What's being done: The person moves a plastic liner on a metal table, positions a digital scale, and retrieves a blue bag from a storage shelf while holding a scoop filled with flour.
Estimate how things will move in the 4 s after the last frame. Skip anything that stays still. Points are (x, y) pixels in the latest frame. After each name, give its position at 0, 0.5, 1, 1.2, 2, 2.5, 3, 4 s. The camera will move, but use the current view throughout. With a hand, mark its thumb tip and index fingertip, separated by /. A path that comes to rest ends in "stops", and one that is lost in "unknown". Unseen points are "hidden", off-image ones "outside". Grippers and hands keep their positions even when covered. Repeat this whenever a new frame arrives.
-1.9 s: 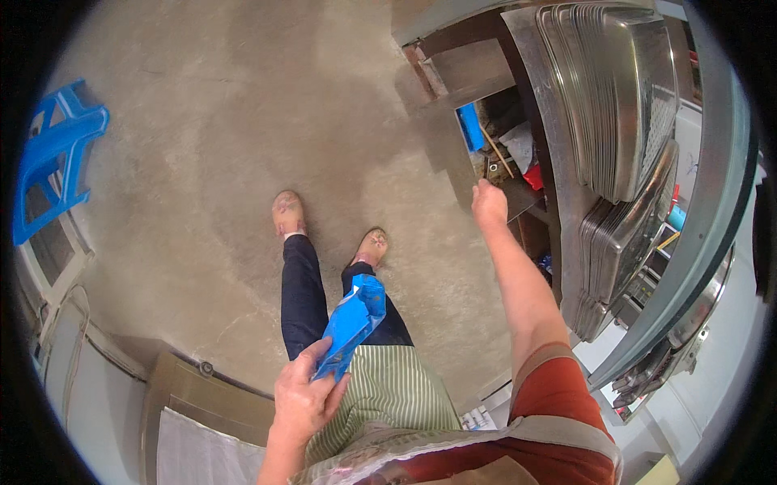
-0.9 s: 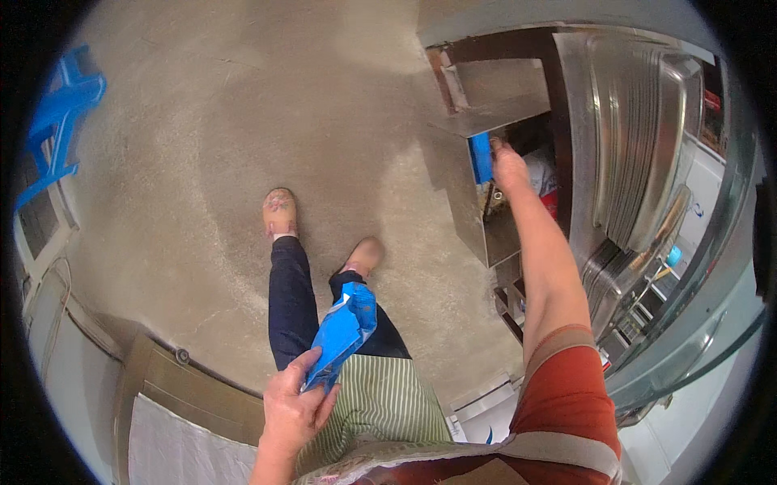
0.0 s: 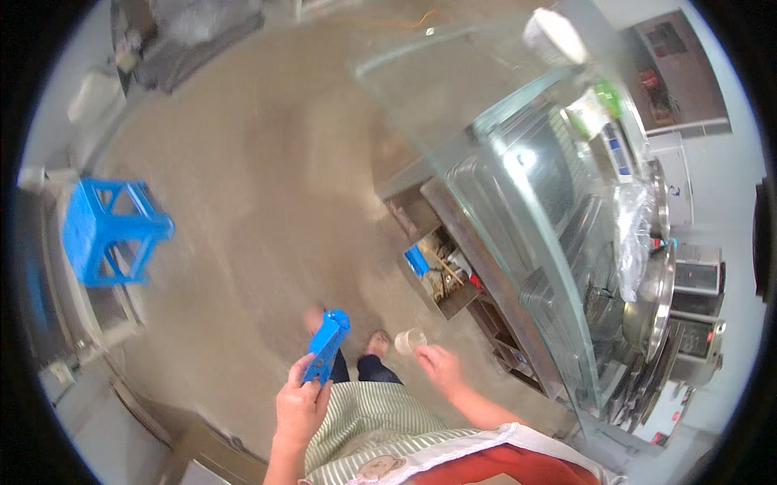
blue plastic pouch: (327, 344) (405, 295) (599, 187) (630, 174) (616, 175) (621, 196) (582, 250) (565, 249)
small plastic cup: (410, 342) (517, 247) hidden hidden hidden hidden (575, 177) (521, 203)
left hand: (329, 385)/(318, 389) (382, 365)/(353, 367) (579, 235)/(560, 222) (660, 205)/(653, 191) (623, 182)/(616, 168) (641, 199)/(627, 181) (566, 172)/(571, 164) (509, 206)/(525, 188)
right hand: (422, 355)/(424, 348) (512, 269)/(513, 268) (558, 222)/(547, 205) (618, 211)/(589, 174) (633, 232)/(592, 202) (625, 241)/(586, 217) (603, 287)/(589, 279) (587, 280)/(592, 285)

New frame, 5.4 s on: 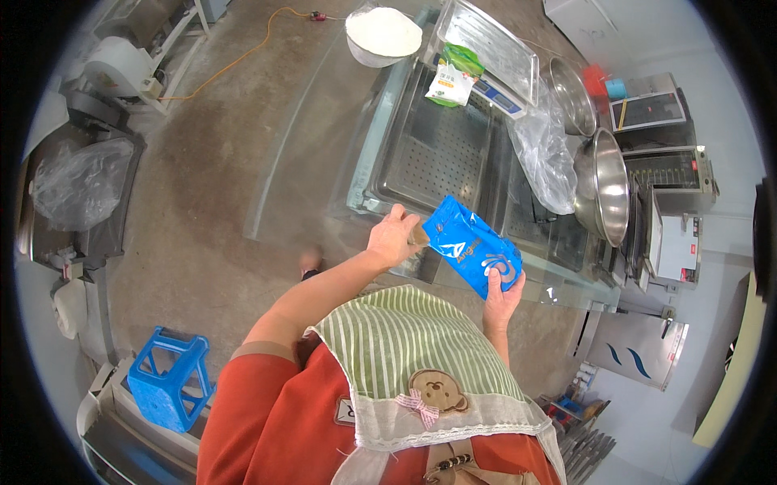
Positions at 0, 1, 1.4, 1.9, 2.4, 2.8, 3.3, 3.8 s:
blue plastic pouch: (472, 245) (475, 236) (473, 234) (468, 234) (464, 234) (461, 232) (458, 233) (447, 231)
small plastic cup: (416, 234) (409, 226) (404, 224) (400, 222) (397, 223) stops
left hand: (416, 249)/(417, 221) (410, 240)/(409, 215) (403, 238)/(405, 212) (400, 236)/(399, 212) (396, 238)/(395, 210) (395, 238)/(394, 211) (392, 238)/(391, 211) (368, 241)/(372, 224)
right hand: (495, 269)/(509, 262) (498, 262)/(518, 251) (496, 260)/(520, 251) (491, 260)/(512, 250) (486, 258)/(507, 249) (483, 258)/(505, 248) (479, 257)/(502, 249) (469, 254)/(492, 250)

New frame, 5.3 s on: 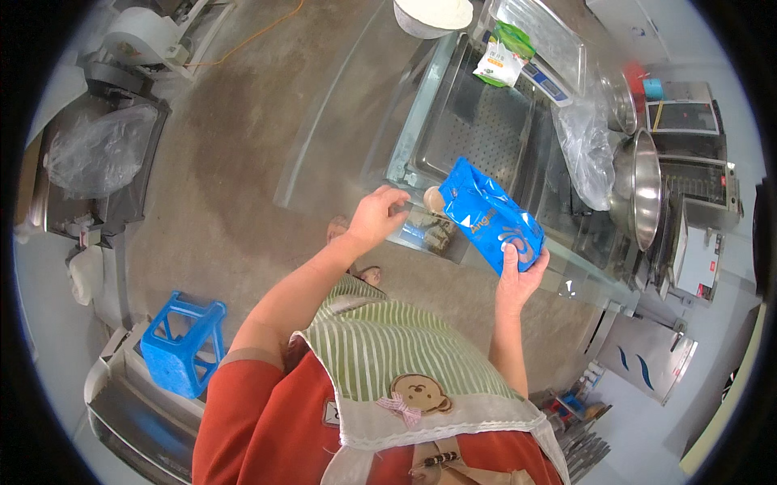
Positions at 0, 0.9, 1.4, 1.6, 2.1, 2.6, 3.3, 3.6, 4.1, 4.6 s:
blue plastic pouch: (490, 217) (499, 224) (494, 209) (493, 210) (491, 212) (503, 241) (503, 274) (500, 280) (485, 287) (470, 258)
left hand: (407, 215)/(408, 202) (473, 232)/(483, 230) (462, 222)/(479, 225) (462, 222)/(479, 226) (456, 225)/(470, 228) (456, 251)/(455, 239) (477, 308)/(490, 282) (477, 318)/(483, 303) (457, 317)/(454, 316) (428, 281)/(427, 276)
right hand: (513, 245)/(533, 240) (518, 260)/(534, 249) (513, 246)/(535, 236) (510, 247)/(534, 236) (506, 251)/(532, 239) (527, 278)/(513, 265) (511, 299)/(488, 285) (519, 303)/(495, 286) (525, 298)/(503, 279) (509, 281)/(500, 281)

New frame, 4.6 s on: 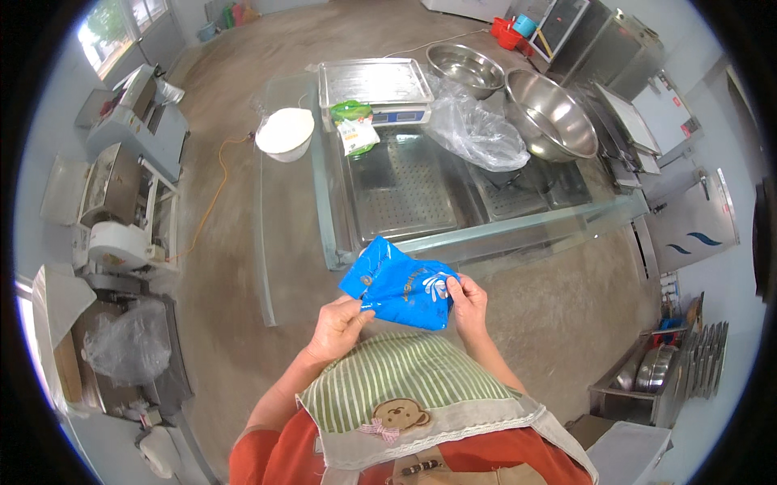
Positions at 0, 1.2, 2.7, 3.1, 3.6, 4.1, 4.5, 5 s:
blue plastic pouch: (399, 285) (410, 250) (395, 255) (410, 251) (431, 253) (338, 252) (225, 298) (233, 261)
small plastic cup: (368, 262) (368, 262) (368, 262) (368, 262) (368, 266) (256, 326) (157, 354) (119, 281)
left hand: (372, 318)/(371, 316) (357, 289)/(360, 284) (355, 299)/(358, 295) (365, 293)/(358, 273) (376, 279)/(362, 257) (275, 329)/(252, 317) (172, 356)/(158, 348) (132, 287)/(117, 275)
right hand: (452, 280)/(447, 286) (433, 259)/(451, 237) (411, 271)/(430, 241) (428, 271)/(453, 247) (457, 281)/(482, 257) (374, 262)/(373, 251) (243, 296)/(247, 299) (243, 268)/(240, 278)

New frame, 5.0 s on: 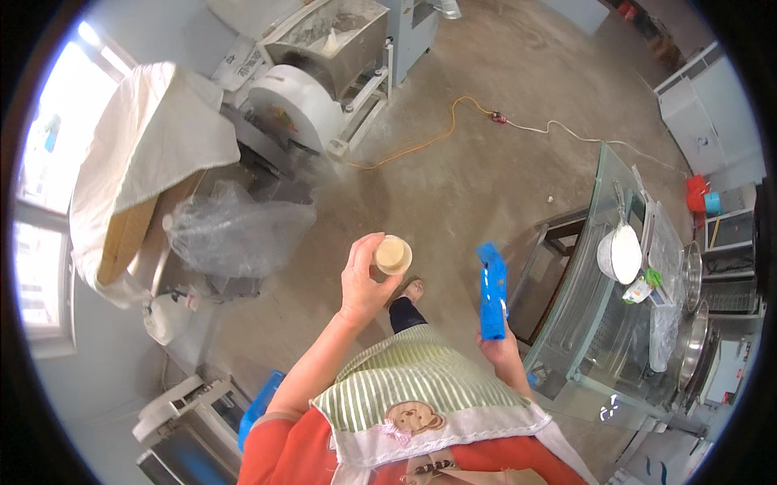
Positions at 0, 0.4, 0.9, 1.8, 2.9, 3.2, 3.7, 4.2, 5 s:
blue plastic pouch: (492, 291) (494, 194) (545, 153) (585, 128) (568, 28) (572, 31) outside outside outside
small plastic cup: (391, 256) (403, 139) (491, 65) (536, 10) outside outside outside outside outside
left hand: (398, 269)/(383, 237) (416, 156)/(402, 134) (495, 80)/(487, 66) (542, 16)/(531, 10) outside outside outside outside outside
right hand: (503, 312)/(486, 311) (504, 221)/(494, 218) (548, 173)/(536, 173) (584, 120)/(582, 124) (569, 32)/(569, 33) (571, 31)/(570, 33) outside outside outside

